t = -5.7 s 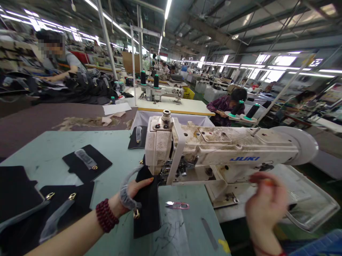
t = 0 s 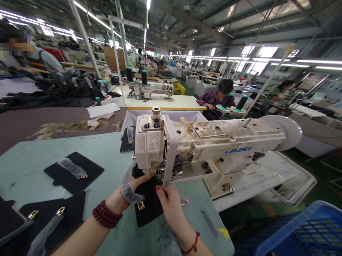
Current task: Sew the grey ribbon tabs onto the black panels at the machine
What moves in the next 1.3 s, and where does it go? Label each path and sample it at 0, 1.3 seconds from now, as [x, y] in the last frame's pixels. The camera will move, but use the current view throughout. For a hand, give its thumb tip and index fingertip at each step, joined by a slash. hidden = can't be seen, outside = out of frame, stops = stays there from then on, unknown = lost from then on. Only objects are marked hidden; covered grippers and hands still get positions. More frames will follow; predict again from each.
black panel with grey wrapped handle and gold rings: [147, 193] [141, 196]
right hand: [158, 185]/[158, 198] [161, 212]/[159, 218]

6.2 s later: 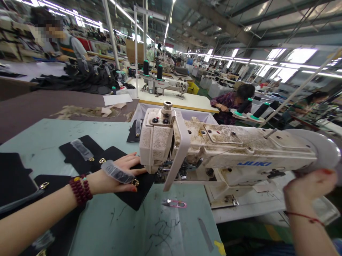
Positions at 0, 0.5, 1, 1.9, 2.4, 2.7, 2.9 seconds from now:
black panel with grey wrapped handle and gold rings: [124, 178] [124, 178] [116, 202] [116, 193] [117, 192] stops
left hand: [138, 185]/[148, 171] [137, 186]/[149, 173] [141, 197]/[146, 177] [145, 189]/[149, 173] unknown

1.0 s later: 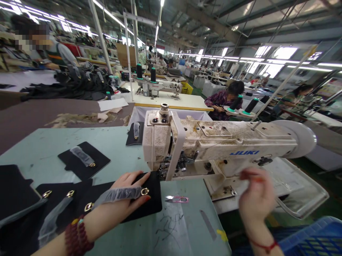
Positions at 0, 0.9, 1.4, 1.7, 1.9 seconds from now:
black panel with grey wrapped handle and gold rings: [122, 201] [121, 193] [122, 191] stops
left hand: [145, 194]/[148, 175] [149, 186]/[151, 171] unknown
right hand: [254, 173]/[243, 166] [157, 181]/[158, 194] [158, 189]/[156, 203] stops

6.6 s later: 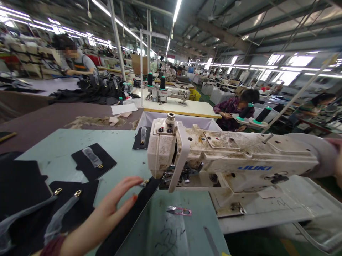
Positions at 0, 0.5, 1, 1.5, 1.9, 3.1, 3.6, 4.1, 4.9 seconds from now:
black panel with grey wrapped handle and gold rings: [127, 222] [141, 222] [145, 232] [149, 223] [151, 222] [134, 221] [108, 244] outside outside
white sewing machine handwheel: [324, 156] [324, 158] [324, 158] [324, 158] [324, 158] [320, 155] [320, 158] [321, 166] [321, 166]
left hand: [136, 198]/[143, 183] [158, 183]/[159, 183] [158, 183]/[158, 189] [151, 170]/[156, 169] [146, 198]/[148, 184] [139, 183]/[143, 177] [117, 202]/[118, 189] [128, 222]/[117, 193] [80, 246]/[96, 233]

